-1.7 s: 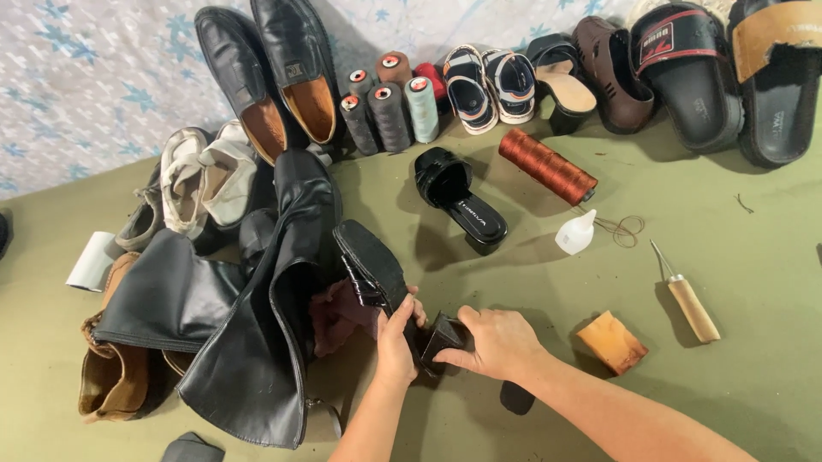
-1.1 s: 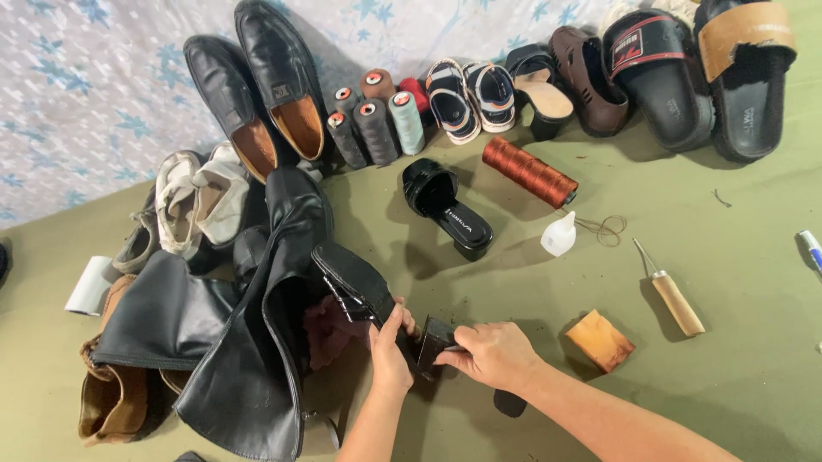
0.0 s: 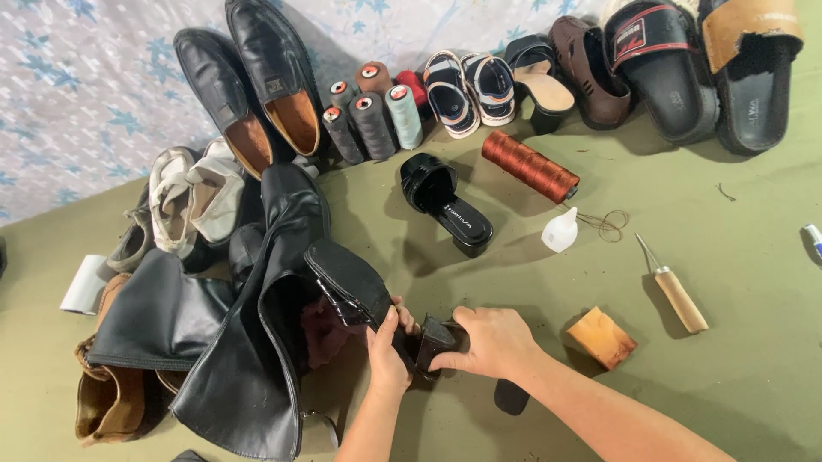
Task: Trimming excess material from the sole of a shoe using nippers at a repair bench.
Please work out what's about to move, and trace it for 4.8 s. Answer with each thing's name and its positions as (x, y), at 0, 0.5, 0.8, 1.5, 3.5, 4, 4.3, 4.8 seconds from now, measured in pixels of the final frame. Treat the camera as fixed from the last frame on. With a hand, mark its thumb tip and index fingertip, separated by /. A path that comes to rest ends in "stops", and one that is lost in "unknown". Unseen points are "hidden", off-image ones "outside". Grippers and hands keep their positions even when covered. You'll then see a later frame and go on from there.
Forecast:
black patent block-heel sandal: (379, 309) (372, 317) (367, 308) (372, 304) (365, 295) (367, 292) (358, 292) (366, 307)
red-handled thread nippers: hidden hidden (472, 314) (478, 318) (497, 316) stops
left hand: (394, 309)/(399, 303) (388, 312)/(390, 304) (378, 308)/(388, 299) (376, 307)/(396, 288) (373, 296)/(396, 286) (373, 290)/(395, 282) (372, 296)/(389, 284) (376, 308)/(394, 290)
right hand: (430, 367)/(477, 337) (437, 356)/(479, 339) (457, 325)/(486, 327) (477, 320)/(473, 317) unknown

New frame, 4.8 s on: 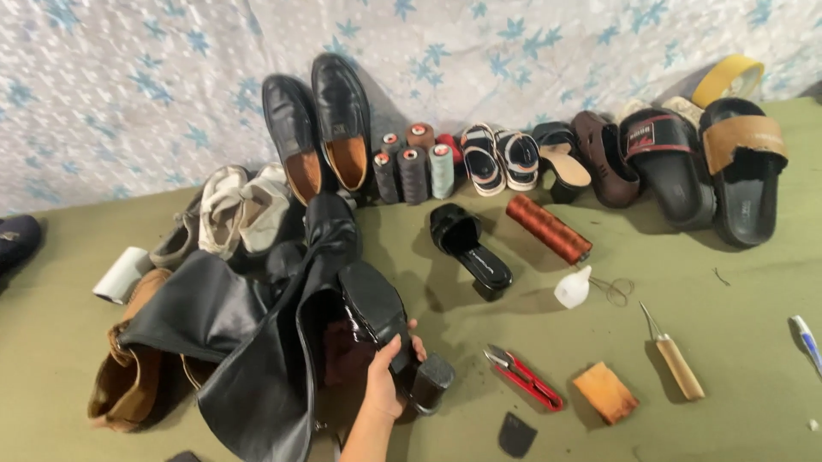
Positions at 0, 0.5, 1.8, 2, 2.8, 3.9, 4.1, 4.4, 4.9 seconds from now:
black patent block-heel sandal: (389, 335) (387, 352) (404, 312) stops
left hand: (399, 336)/(416, 324) (398, 357)/(408, 342) (421, 324)/(422, 326) (423, 328)/(424, 323) (421, 330)/(418, 325) (417, 326)/(417, 327) (417, 328)/(415, 341) (420, 328)/(420, 319) (421, 326)/(421, 318)
right hand: (555, 410)/(565, 415) (512, 379)/(511, 359) (439, 366)/(472, 368) (430, 371)/(469, 366) (430, 374)/(465, 364) (431, 370)/(463, 370) (428, 382)/(470, 360) stops

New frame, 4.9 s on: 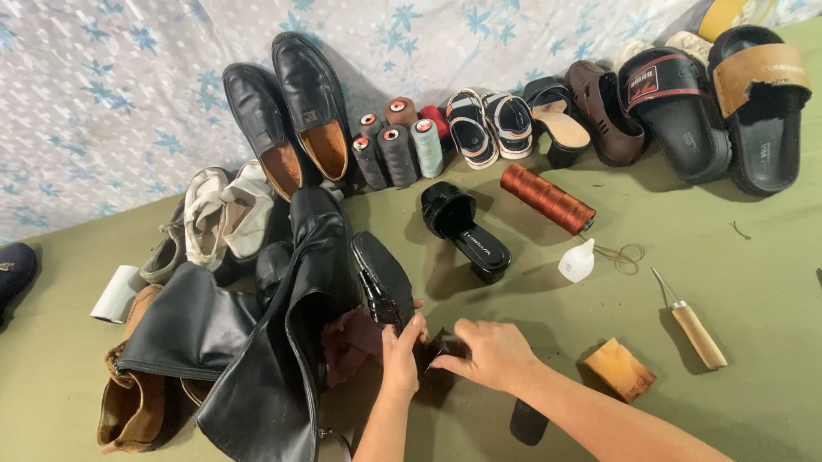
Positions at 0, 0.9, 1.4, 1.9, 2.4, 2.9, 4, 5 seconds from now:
black patent block-heel sandal: (402, 307) (395, 306) (395, 314) (389, 317) (389, 317) (390, 317) (410, 313) (414, 316)
red-handled thread nippers: hidden hidden hidden (464, 341) hidden hidden hidden (484, 361)
left hand: (420, 315)/(421, 306) (414, 315)/(417, 318) (412, 315)/(412, 315) (397, 317)/(407, 306) (399, 312)/(403, 330) (400, 315)/(407, 306) (424, 323)/(437, 306) (435, 328)/(438, 308)
right hand: (436, 364)/(476, 347) (430, 363)/(473, 348) (442, 359)/(478, 353) (434, 367)/(475, 352) (444, 365)/(478, 365) (434, 361)/(475, 352) (449, 402)/(476, 353) (453, 382)/(479, 366)

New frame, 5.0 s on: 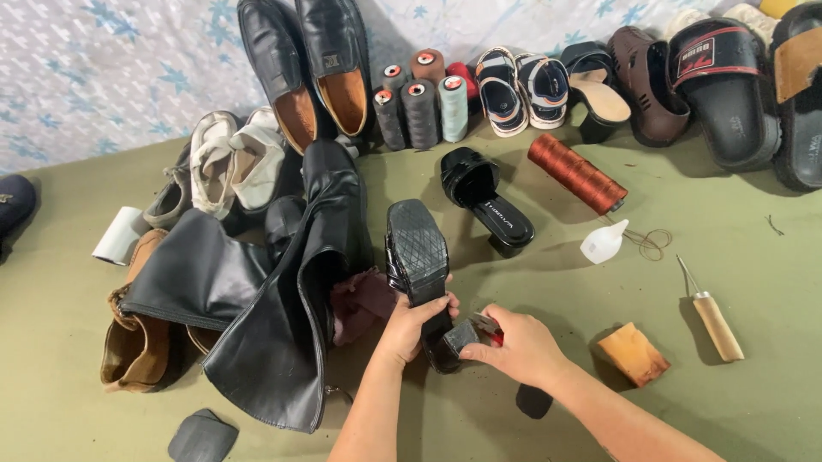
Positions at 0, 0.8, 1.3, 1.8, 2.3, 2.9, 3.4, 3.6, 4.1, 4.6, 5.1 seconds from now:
black patent block-heel sandal: (425, 284) (420, 287) (421, 283) (449, 291) (472, 297) (481, 287) (484, 287) (484, 289) (489, 292) stops
left hand: (447, 297)/(451, 278) (450, 309)/(451, 310) (437, 311)/(450, 285) (466, 331)/(459, 318) (489, 334)/(471, 329) (496, 320)/(474, 319) (499, 325)/(477, 319) (502, 326)/(477, 320) (506, 333)/(479, 323) stops
right hand: (460, 352)/(488, 338) (459, 345)/(463, 334) (464, 340)/(482, 348) (499, 329)/(494, 330) (479, 374)/(509, 331) (481, 365)/(502, 328) (480, 368)/(499, 331) (479, 374)/(502, 329) (480, 375)/(501, 339) stops

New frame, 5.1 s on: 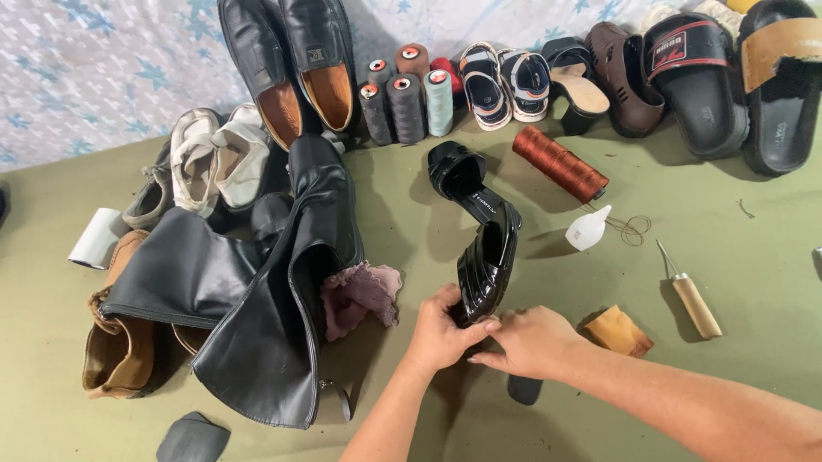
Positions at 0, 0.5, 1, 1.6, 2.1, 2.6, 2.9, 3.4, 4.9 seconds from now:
black patent block-heel sandal: (485, 282) (482, 284) (487, 285) (487, 287) (489, 287) (480, 283) (434, 287) (447, 311) (478, 329)
red-handled thread nippers: hidden hidden hidden hidden hidden (522, 352) (519, 394) (510, 395) (525, 396)
left hand: (496, 323)/(475, 315) (494, 324)/(476, 315) (494, 325)/(479, 315) (496, 327)/(482, 313) (497, 331)/(475, 321) (481, 320)/(478, 310) (453, 321)/(453, 320) (459, 343)/(443, 340) (478, 358)/(467, 351)
right hand: (473, 359)/(494, 333) (479, 364)/(487, 333) (471, 363)/(490, 334) (474, 367)/(489, 330) (476, 364)/(492, 348) (510, 354)/(515, 362) (495, 370)/(485, 332) (482, 376)/(461, 344) (492, 363)/(482, 366)

